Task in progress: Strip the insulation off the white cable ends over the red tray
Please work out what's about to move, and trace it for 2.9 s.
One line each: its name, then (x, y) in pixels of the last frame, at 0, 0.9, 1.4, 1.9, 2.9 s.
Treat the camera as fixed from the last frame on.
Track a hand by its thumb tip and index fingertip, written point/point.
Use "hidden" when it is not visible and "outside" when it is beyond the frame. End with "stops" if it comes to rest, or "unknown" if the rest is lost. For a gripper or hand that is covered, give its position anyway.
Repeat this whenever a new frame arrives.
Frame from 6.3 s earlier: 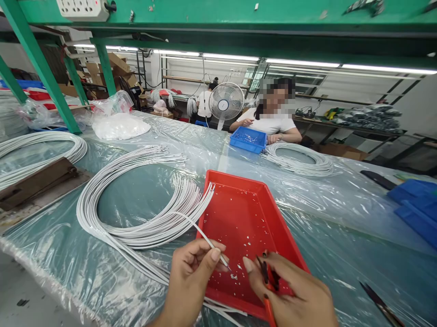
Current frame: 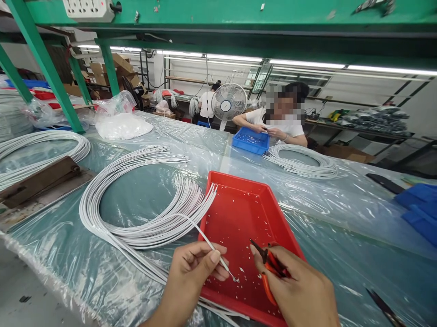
orange-handled scissors: (267, 265) (295, 294) (290, 266) (274, 266) (287, 265)
white cable: hidden (226, 257) (240, 260) (235, 251) (222, 251)
left hand: (222, 250)/(227, 252) (238, 266)/(244, 248) (251, 265)/(257, 273) (236, 255)/(238, 257) (257, 283)/(264, 265)
right hand: (257, 253)/(261, 262) (261, 270)/(258, 275) (258, 247)/(255, 263) (239, 258)/(235, 253) (257, 247)/(272, 270)

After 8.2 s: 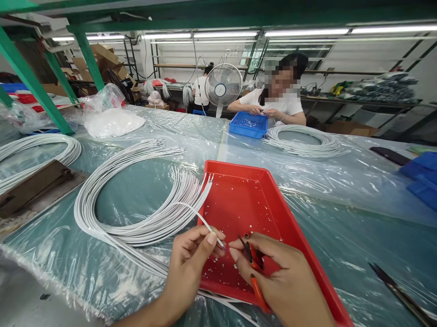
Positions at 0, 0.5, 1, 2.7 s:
orange-handled scissors: (253, 267) (295, 263) (291, 266) (253, 244)
right hand: (236, 252)/(234, 260) (265, 239)/(260, 244) (265, 240)/(263, 251) (232, 230)/(235, 235)

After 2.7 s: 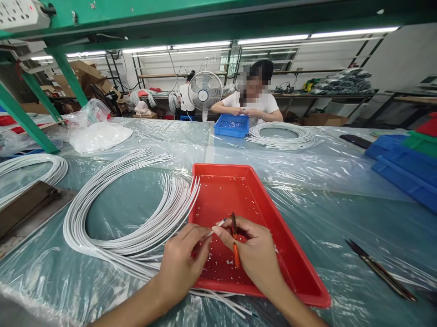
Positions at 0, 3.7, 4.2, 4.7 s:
orange-handled scissors: (235, 238) hidden hidden (210, 270)
white cable: (210, 233) (174, 218) stops
left hand: (207, 240)/(214, 237) (181, 221)/(187, 231) stops

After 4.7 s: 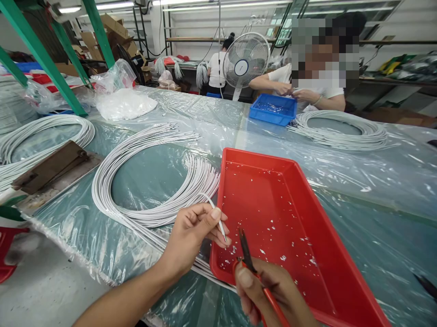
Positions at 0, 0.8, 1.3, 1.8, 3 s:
orange-handled scissors: (253, 272) (276, 270) (271, 276) (256, 284) (305, 277)
white cable: (212, 204) (216, 226) (216, 228) (218, 223) hidden
left hand: (221, 209)/(227, 222) (239, 241)/(243, 247) (243, 242)/(243, 251) (245, 235)/(238, 250) (249, 229)/(258, 223)
right hand: (235, 260)/(243, 292) (249, 255)/(252, 255) (253, 258)/(255, 265) (252, 269)/(248, 275) (270, 253)/(267, 246)

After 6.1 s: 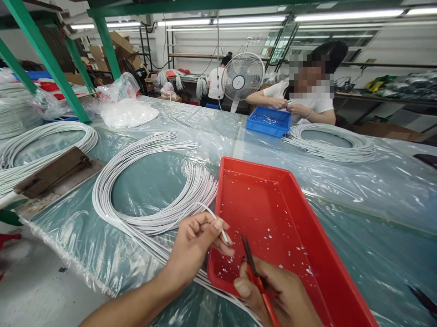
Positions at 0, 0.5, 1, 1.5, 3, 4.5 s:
orange-handled scissors: (254, 274) (258, 281) (246, 286) (260, 284) (314, 279) (241, 288)
white cable: (211, 213) (216, 220) (217, 224) (219, 225) hidden hidden
white cable: hidden hidden hidden hidden (253, 245) (223, 228)
left hand: (225, 217)/(227, 231) (238, 232)/(242, 252) (239, 239)/(242, 260) (242, 241)/(248, 259) (249, 252)/(257, 257) (244, 236)/(241, 260)
right hand: (230, 273)/(248, 293) (259, 271)/(240, 257) (255, 275)/(242, 270) (258, 268)/(253, 277) (273, 256)/(273, 265) (252, 289)/(228, 276)

